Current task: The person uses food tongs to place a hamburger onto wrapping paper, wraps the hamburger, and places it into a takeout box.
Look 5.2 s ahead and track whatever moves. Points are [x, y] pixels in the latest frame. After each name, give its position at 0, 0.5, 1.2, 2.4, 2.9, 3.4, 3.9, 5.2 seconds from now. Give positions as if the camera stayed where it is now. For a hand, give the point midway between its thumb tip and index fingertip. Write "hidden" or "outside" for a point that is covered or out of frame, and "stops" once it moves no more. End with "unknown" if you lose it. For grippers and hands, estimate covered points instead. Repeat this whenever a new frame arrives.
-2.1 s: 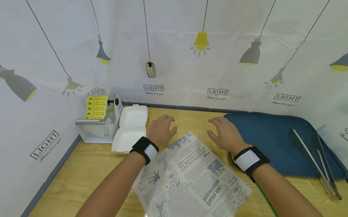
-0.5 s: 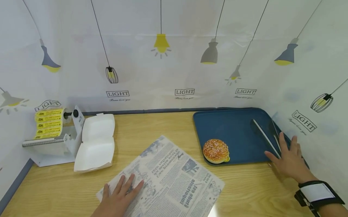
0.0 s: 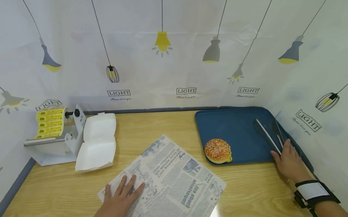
metal food tongs: [278, 143] [280, 143] [255, 164] [253, 165] [220, 173] [201, 183] [204, 180] [271, 144]
sesame bun hamburger: [218, 151] [218, 151] [218, 151] [218, 149] [183, 164] [168, 183] stops
right hand: [275, 143] [279, 144] [254, 163] [249, 164] [221, 173] [208, 184] [210, 179] [269, 143]

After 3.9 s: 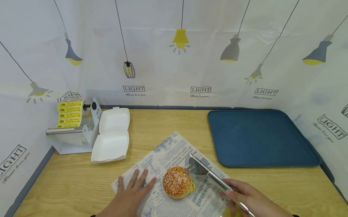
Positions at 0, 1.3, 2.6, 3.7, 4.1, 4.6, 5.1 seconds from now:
metal food tongs: [217, 181] [288, 149] [287, 153] stops
right hand: [222, 180] [286, 148] [205, 182] stops

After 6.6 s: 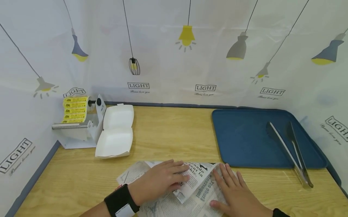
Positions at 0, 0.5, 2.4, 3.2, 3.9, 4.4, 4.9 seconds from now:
newspaper-print wrapping paper: [184, 190] [182, 190] [183, 183] [184, 182] [187, 180] stops
left hand: [186, 179] [186, 179] [185, 174] [180, 162] [190, 172] stops
right hand: [209, 183] [184, 210] [192, 171] [194, 164] [193, 167] [227, 165] [234, 187]

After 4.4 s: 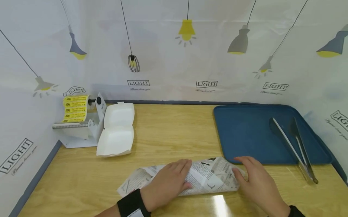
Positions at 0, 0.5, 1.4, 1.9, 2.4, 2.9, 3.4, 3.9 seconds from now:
newspaper-print wrapping paper: [191, 178] [191, 178] [191, 179] [189, 179] [189, 178] [186, 179] [182, 180] [177, 181]
left hand: [191, 169] [191, 169] [191, 170] [191, 170] [191, 170] [191, 171] [190, 169] [183, 165]
right hand: [229, 163] [237, 184] [220, 166] [225, 162] [212, 163] [200, 160] [195, 157] [187, 163]

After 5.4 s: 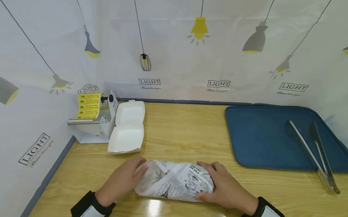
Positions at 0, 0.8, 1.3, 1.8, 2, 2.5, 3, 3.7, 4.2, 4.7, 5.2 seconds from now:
newspaper-print wrapping paper: [177, 181] [179, 181] [194, 183] [195, 180] [196, 179] [195, 180] [196, 183] stops
left hand: [150, 160] [156, 164] [184, 165] [198, 177] [198, 175] [197, 178] [198, 182] [197, 177] [198, 181] [197, 179] [195, 183]
right hand: [195, 174] [196, 176] [196, 177] [199, 180] [199, 181] [199, 180] [203, 174] [200, 167] [201, 171] [199, 175] [198, 175]

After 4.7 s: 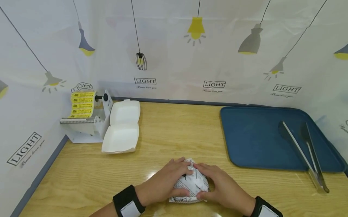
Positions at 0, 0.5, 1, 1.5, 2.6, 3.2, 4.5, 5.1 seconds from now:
left hand: [192, 179] [190, 183] [190, 182] [159, 148] [91, 124] [84, 122] [81, 135] [73, 119]

